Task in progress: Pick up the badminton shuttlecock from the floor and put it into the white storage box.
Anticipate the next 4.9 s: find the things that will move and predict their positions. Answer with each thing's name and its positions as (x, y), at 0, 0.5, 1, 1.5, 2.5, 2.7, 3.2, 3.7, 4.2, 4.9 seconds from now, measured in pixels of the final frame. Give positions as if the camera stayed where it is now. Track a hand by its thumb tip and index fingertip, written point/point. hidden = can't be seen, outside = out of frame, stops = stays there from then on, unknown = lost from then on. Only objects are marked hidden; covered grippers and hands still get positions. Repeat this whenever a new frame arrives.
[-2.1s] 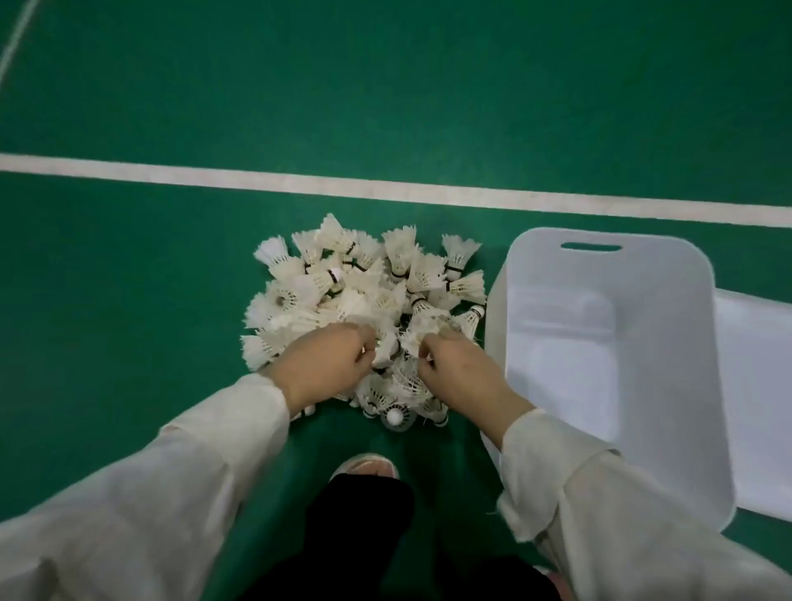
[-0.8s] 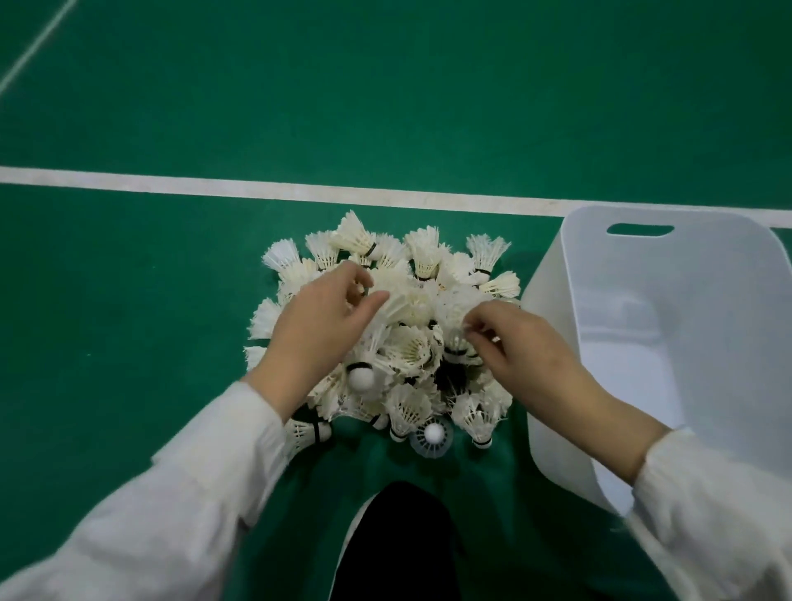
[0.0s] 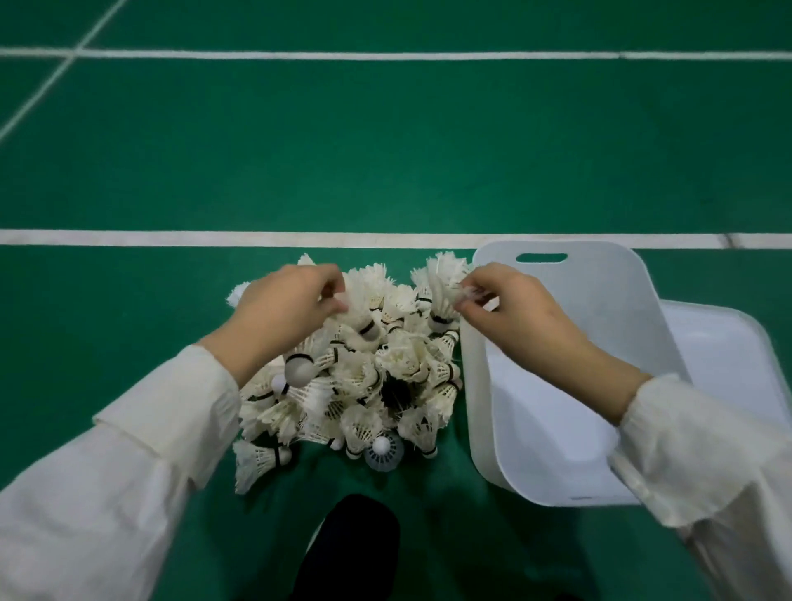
white feather shuttlecock: (445, 291) (570, 326) (493, 318) (529, 344) (529, 344) (529, 344) (529, 344) (529, 344) hidden hidden
cream feather shuttlecock: (355, 312) (541, 339) (518, 367) (517, 387) (485, 324) (494, 319) stops
white feather shuttlecock: (306, 356) (476, 392) (475, 418) (477, 417) (457, 334) (454, 338) (555, 283) (523, 332) stops
white feather shuttlecock: hidden hidden hidden hidden hidden hidden hidden hidden (396, 356) (311, 352)
left hand: (350, 297)/(340, 294) (534, 330)/(530, 330) (510, 360)/(506, 364) (514, 362)/(513, 364) (466, 336)/(454, 344) (467, 332)/(458, 336) (407, 334)/(405, 321) (420, 368)/(417, 339) (390, 356)/(396, 332) (294, 351)/(294, 354)
right hand: (455, 290)/(455, 297) (586, 337)/(566, 334) (502, 324)/(487, 320) (529, 373)/(519, 357) (508, 312)/(492, 299) (496, 294)/(486, 282) (564, 288)/(566, 287) (533, 330)/(528, 329) (487, 323)/(472, 319) (384, 341)/(384, 340)

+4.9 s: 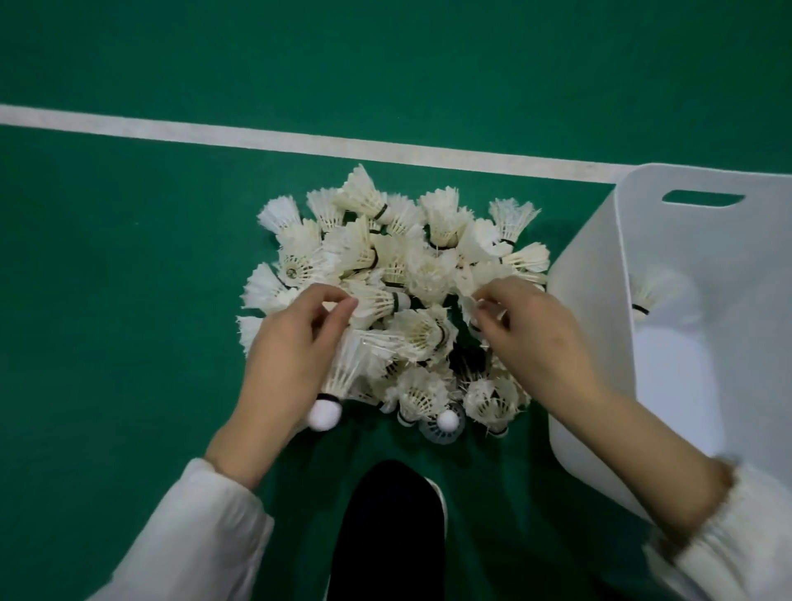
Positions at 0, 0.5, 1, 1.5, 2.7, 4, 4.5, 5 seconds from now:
cream feather shuttlecock: (478, 295) (448, 292) (454, 309) (486, 293) (479, 285) hidden (633, 295) (633, 295)
white feather shuttlecock: (375, 302) (375, 299) (380, 304) (386, 285) (445, 282) (757, 306) (779, 317) (676, 298)
white feather shuttlecock: (338, 384) (344, 378) (366, 357) (343, 329) (379, 339) hidden (670, 304) (671, 292)
left hand: (353, 299)/(351, 302) (361, 298)/(354, 294) (363, 298)/(349, 294) (344, 265)/(346, 268) (400, 240)/(408, 262) (728, 304)/(716, 305) (743, 291)/(711, 270) (724, 291)/(697, 286)
right hand: (474, 297)/(470, 294) (448, 299)/(446, 302) (455, 306)/(453, 313) (495, 288)/(487, 289) (493, 280)/(481, 271) (713, 302)/(696, 272) outside/(789, 318) (683, 293)/(673, 298)

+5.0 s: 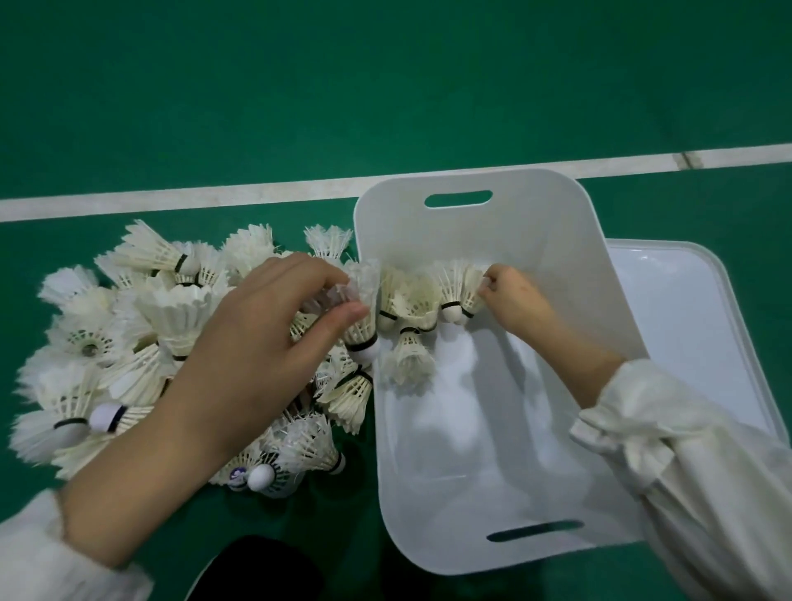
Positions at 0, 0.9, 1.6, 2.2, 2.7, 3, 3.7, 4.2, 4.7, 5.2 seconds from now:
white feather shuttlecock: (474, 291) (496, 303) stops
white feather shuttlecock: (359, 310) (500, 256) (483, 286) stops
cream feather shuttlecock: (179, 317) hidden (139, 320) (75, 368) (148, 348) (196, 314) (191, 318) (184, 344) (189, 332) (389, 186)
white feather shuttlecock: hidden hidden hidden hidden hidden hidden hidden (108, 374) (83, 343) (198, 245)
white feather shuttlecock: hidden hidden hidden hidden hidden hidden (11, 430) (119, 448) (58, 450) (124, 357)
left hand: (370, 306)/(359, 303) (286, 270)/(291, 246) (145, 346)/(148, 311) (129, 313)/(134, 291) (114, 333)/(114, 309) (243, 416)/(257, 382) outside (104, 385)/(101, 408) (44, 358)/(54, 365) (142, 233)/(162, 251)
right hand: (484, 285)/(480, 291) (501, 260)/(517, 254) (498, 314)/(494, 291) (140, 364)/(117, 288) (165, 347)/(193, 302) (205, 312)/(251, 295) (223, 320)/(234, 313) (212, 345)/(220, 339) (210, 337)/(217, 340) (413, 171)/(414, 189)

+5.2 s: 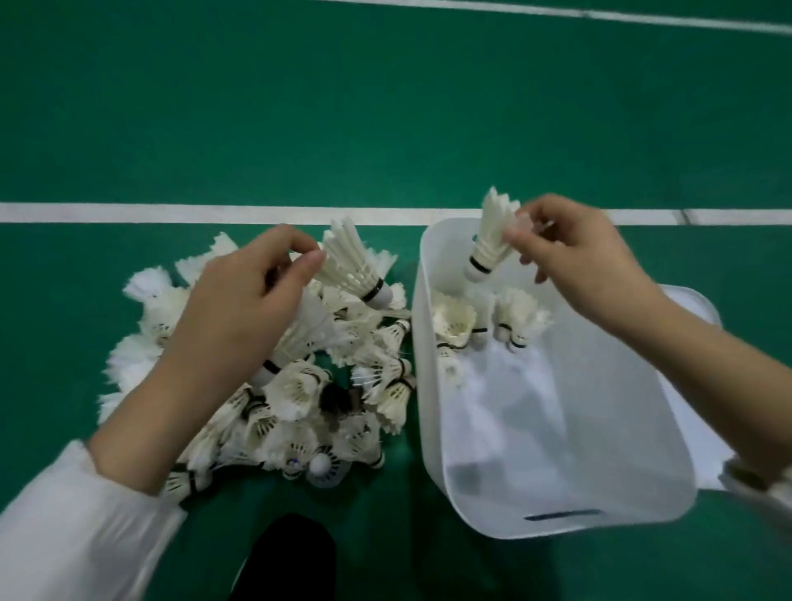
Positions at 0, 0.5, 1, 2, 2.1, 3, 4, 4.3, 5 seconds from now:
cream feather shuttlecock: (493, 233) (487, 346) (486, 345) (491, 341) stops
white feather shuttlecock: (355, 264) (425, 320) (427, 326) (520, 370) (518, 362) hidden (527, 350) stops
white feather shuttlecock: (297, 341) (395, 375) (399, 380) (422, 330) (428, 327) (424, 304) (476, 349) (480, 376) hidden
left hand: (323, 253)/(327, 266) (406, 320)/(405, 319) (416, 331)/(413, 336) (410, 330)/(411, 326) (418, 335)/(417, 334) (412, 311)/(413, 279) (308, 373)/(309, 361) (298, 390)/(281, 379) (152, 348)/(153, 352)
right hand: (503, 221)/(503, 234) (495, 338)/(493, 346) (488, 341)/(488, 323) (526, 374)/(535, 377) (526, 363)/(532, 366) (441, 303)/(438, 302) (489, 367)/(481, 355) (458, 323)/(448, 311) (305, 392)/(305, 381)

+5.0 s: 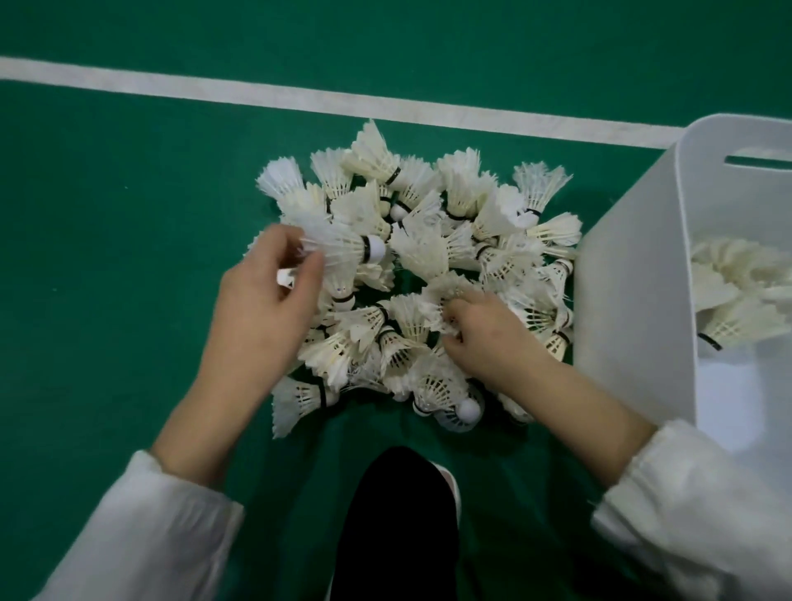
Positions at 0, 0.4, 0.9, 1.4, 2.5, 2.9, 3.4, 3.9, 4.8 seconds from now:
white feather shuttlecock: (448, 304) (450, 265) (443, 261) (732, 127) (705, 318) stops
white feather shuttlecock: (340, 245) (289, 224) (308, 362) (475, 324) (645, 415) (763, 386) (687, 279) (716, 306) outside
white feather shuttlecock: hidden hidden (329, 276) (558, 201) (711, 277) outside (734, 339) (710, 331) outside
left hand: (323, 244)/(322, 249) (268, 229)/(251, 192) (323, 279)/(313, 280) (546, 186)/(527, 190) (744, 290)/(704, 277) outside (675, 289)/(675, 278) (717, 328)/(690, 325) (549, 313)/(557, 313)
right hand: (452, 326)/(447, 314) (440, 268)/(443, 272) (442, 261)/(438, 253) (760, 86)/(756, 94) outside/(789, 213) outside (751, 340)/(775, 359) (724, 337)/(724, 321) outside

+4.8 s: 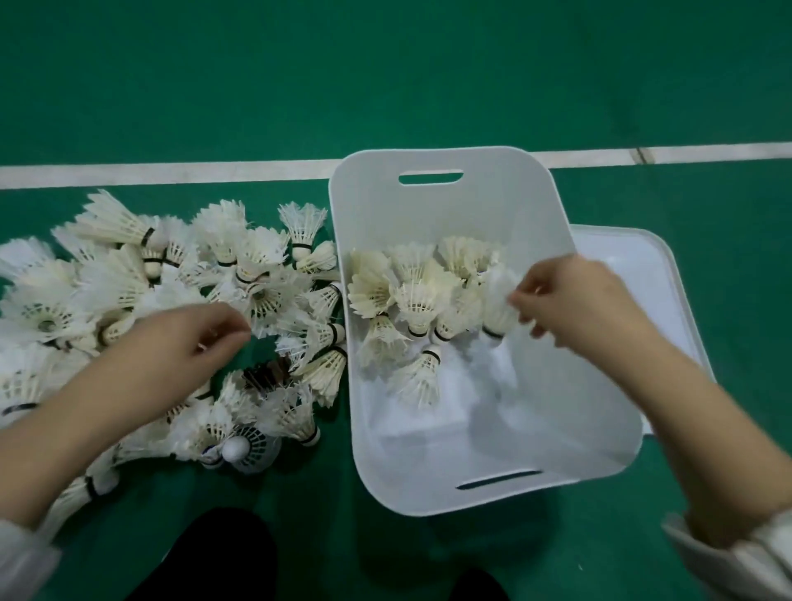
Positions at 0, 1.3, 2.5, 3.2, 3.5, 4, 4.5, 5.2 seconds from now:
white feather shuttlecock: (499, 304) (486, 330) (486, 330) (486, 330) (486, 330) hidden hidden hidden
white feather shuttlecock: hidden (247, 300) (217, 308) (190, 190) (453, 249) (459, 345) (465, 353) hidden
white feather shuttlecock: hidden hidden (156, 320) (138, 255) (250, 281) (296, 315) (305, 326) (282, 287)
white feather shuttlecock: hidden (170, 309) (148, 390) (78, 374) (178, 395) (216, 432) (222, 440) (195, 422)
left hand: (251, 337)/(258, 336) (154, 318)/(154, 302) (142, 306)/(139, 292) (109, 243)/(120, 255) (236, 279)/(232, 284) (288, 328)/(278, 326) (295, 343)/(287, 329) (273, 306)/(279, 247)
right hand: (514, 293)/(516, 307) (252, 342)/(242, 325) (209, 317)/(222, 329) (207, 203)/(203, 209) (453, 255)/(466, 264) (459, 349)/(481, 367) (461, 362)/(454, 335) (278, 313)/(283, 306)

